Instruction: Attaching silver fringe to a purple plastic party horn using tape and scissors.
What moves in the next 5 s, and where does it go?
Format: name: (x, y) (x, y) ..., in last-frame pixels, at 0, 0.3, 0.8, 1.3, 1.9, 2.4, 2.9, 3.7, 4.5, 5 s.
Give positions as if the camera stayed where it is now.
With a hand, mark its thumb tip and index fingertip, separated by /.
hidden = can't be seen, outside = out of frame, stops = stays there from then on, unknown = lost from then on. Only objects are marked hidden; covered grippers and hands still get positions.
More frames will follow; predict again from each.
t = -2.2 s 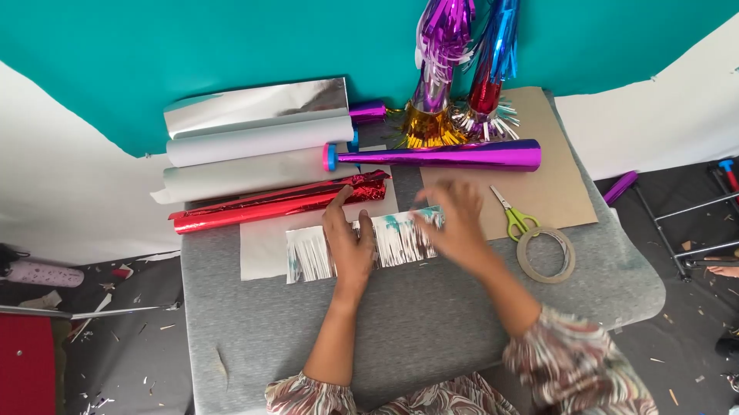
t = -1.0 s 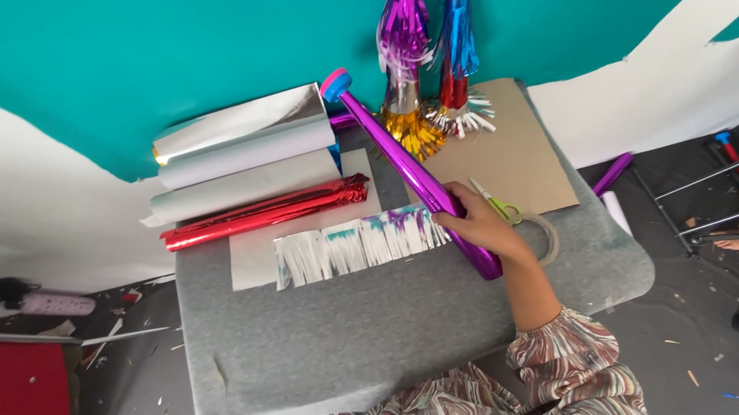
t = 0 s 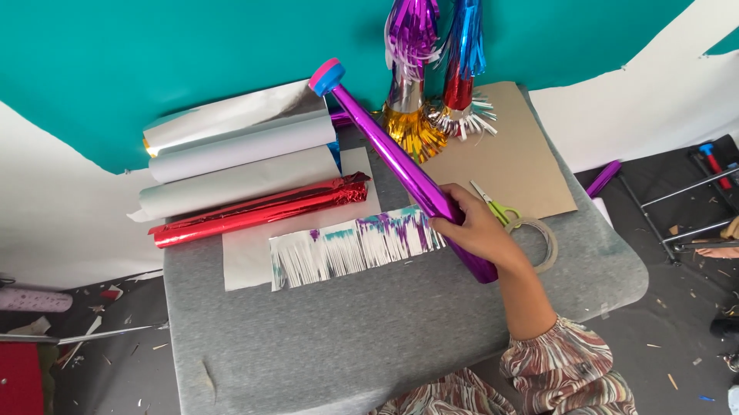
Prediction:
purple foil party horn: (406, 172) (420, 166) (386, 185) (349, 200) (324, 229) (324, 229) (324, 229) (338, 216) (351, 205) (351, 205)
silver fringe strip: (357, 246) (357, 246) (356, 253) (384, 315) (367, 399) (361, 355) (393, 322) (397, 298) (414, 280) (418, 288)
right hand: (432, 225)/(431, 195) (434, 217)/(431, 189) (413, 242)/(401, 211) (359, 237)/(353, 213) (411, 398)/(403, 389) outside (447, 282)/(433, 278) (370, 273)/(367, 247) (383, 253)/(380, 240) (393, 267)/(381, 241)

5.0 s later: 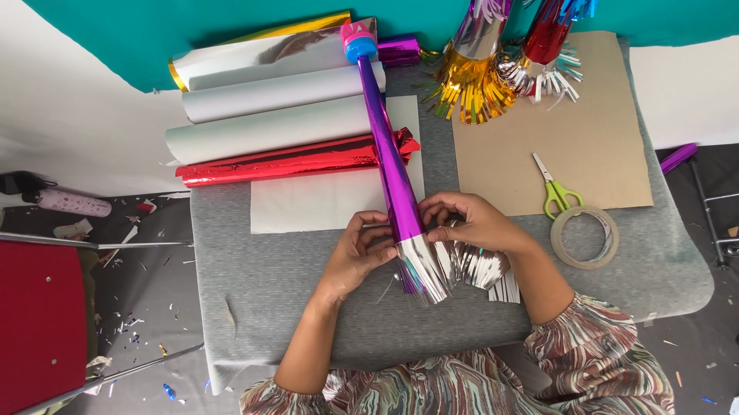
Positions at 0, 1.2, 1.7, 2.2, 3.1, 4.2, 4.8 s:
purple foil party horn: (393, 171) (393, 176) (395, 177) (395, 181) (403, 184) stops
silver fringe strip: (448, 265) (440, 280) (438, 285) stops
left hand: (396, 249)/(386, 216) (399, 261)/(406, 218) (400, 266)/(412, 226) (396, 261)/(415, 215) (406, 260)/(421, 216) (407, 259)/(421, 225) (410, 255)/(421, 224)
right hand: (425, 241)/(416, 210) (435, 259)/(419, 208) (431, 266)/(420, 210) (431, 258)/(449, 236) (451, 254)/(446, 250) (448, 281)/(431, 256) (460, 264)/(445, 255)

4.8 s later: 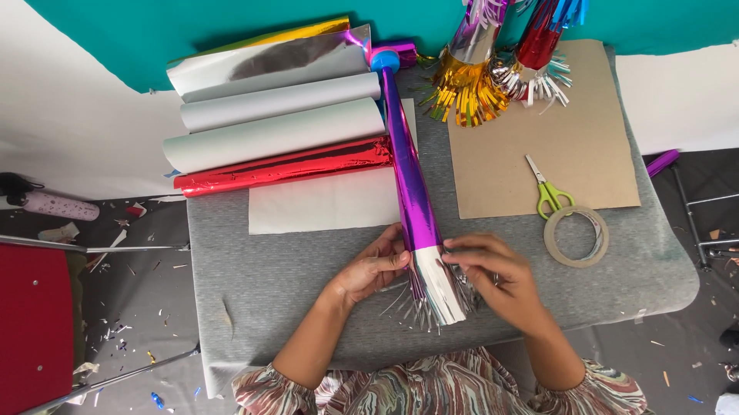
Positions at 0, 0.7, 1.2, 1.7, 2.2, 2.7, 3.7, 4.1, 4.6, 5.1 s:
purple foil party horn: (410, 181) (421, 188) (424, 184) (419, 182) (420, 183) (422, 186) (427, 188) stops
silver fringe strip: (439, 286) (441, 295) (445, 300) (452, 305) (457, 305) (459, 295) stops
left hand: (410, 254)/(420, 224) (418, 261)/(426, 235) (422, 260)/(428, 234) (427, 264)/(424, 235) (431, 261)/(426, 234) (428, 264)/(427, 235) (434, 265)/(428, 238) stops
right hand: (460, 261)/(446, 253) (454, 273)/(445, 264) (434, 272)/(428, 262) (387, 267)/(400, 263) (387, 274)/(399, 267) (428, 255)/(436, 259) (457, 259)/(451, 255) (455, 256)/(453, 258) (450, 255)/(455, 259) (446, 257)/(455, 260)

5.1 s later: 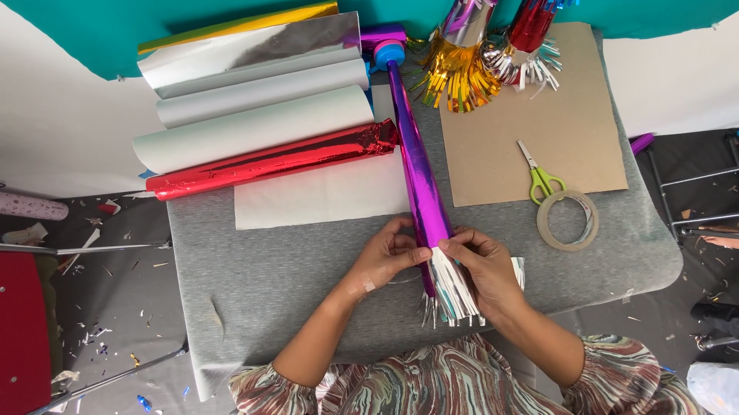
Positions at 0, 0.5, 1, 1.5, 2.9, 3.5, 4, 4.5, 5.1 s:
purple foil party horn: (419, 175) (421, 175) (424, 175) (434, 180) (434, 176) (432, 175) (431, 175) (429, 177) (445, 186)
silver fringe strip: (454, 285) (457, 286) (459, 287) (491, 276) (466, 290) (461, 296) (459, 298) (455, 295) (452, 306)
left hand: (429, 253)/(420, 226) (428, 254)/(420, 228) (432, 257)/(421, 229) (430, 265)/(423, 232) (444, 269)/(422, 229) (444, 274)/(422, 230) (445, 275)/(420, 229) (445, 273)/(419, 228) (445, 265)/(448, 262)
right hand: (438, 245)/(447, 247) (444, 241)/(459, 211) (443, 246)/(462, 209) (401, 285)/(395, 271) (445, 247)/(446, 239) (440, 253)/(441, 246) (441, 256)/(456, 216) (436, 234)/(461, 204) (478, 241)/(465, 208)

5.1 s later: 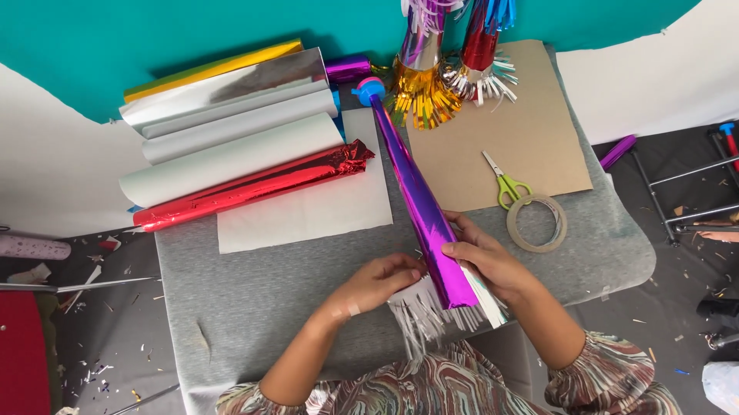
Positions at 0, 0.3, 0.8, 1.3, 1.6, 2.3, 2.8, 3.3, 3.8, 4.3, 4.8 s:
purple foil party horn: (416, 198) (417, 200) (419, 209) (420, 206) (413, 210) (394, 203) (394, 204) (393, 204) (395, 204) (398, 208) (407, 194)
silver fringe strip: (430, 314) (426, 312) (427, 315) (453, 320) (449, 317) (437, 307) (428, 310) (434, 315) (453, 303) (441, 312) (447, 329)
left hand: (419, 273)/(424, 271) (414, 277)/(417, 282) (407, 293)/(411, 295) (419, 279)/(437, 286) (422, 306)/(434, 285) (429, 270)/(428, 266) (432, 266)/(433, 265) (435, 274)/(434, 266) (439, 275)/(435, 265) (410, 245)/(388, 220) (435, 280)/(403, 222)
right hand: (448, 248)/(438, 218) (448, 248)/(430, 221) (456, 257)/(435, 229) (460, 257)/(439, 228) (449, 263)/(431, 231) (459, 269)/(436, 246) (446, 304)/(429, 287) (458, 304)/(442, 281) (499, 246)/(506, 270) (441, 289)/(451, 283) (452, 310)/(460, 301)

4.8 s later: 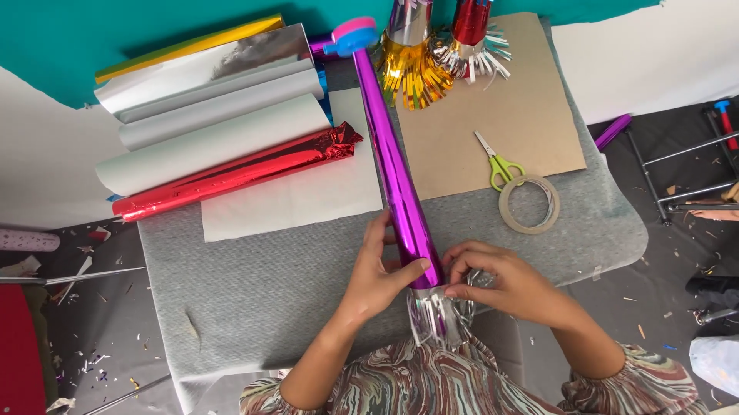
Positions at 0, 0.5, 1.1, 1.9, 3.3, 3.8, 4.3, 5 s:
purple foil party horn: (397, 179) (350, 133) (362, 123) (328, 127) (303, 111) (312, 118) (315, 136) (282, 139)
silver fringe strip: (439, 315) (427, 275) (405, 293) (399, 311) (382, 296) (381, 306) (378, 326) (378, 351)
left hand: (426, 266)/(394, 208) (401, 250)/(361, 186) (403, 262)/(361, 180) (402, 280)/(377, 197) (385, 252)/(357, 200) (383, 277)/(372, 224) (365, 295)/(378, 239) (328, 294)/(386, 269)
right hand: (444, 296)/(451, 286) (429, 312)/(431, 304) (430, 276)/(429, 269) (402, 289)/(410, 273) (396, 276)/(398, 269) (393, 289)/(399, 277) (395, 309)/(402, 296) (396, 330)/(383, 282)

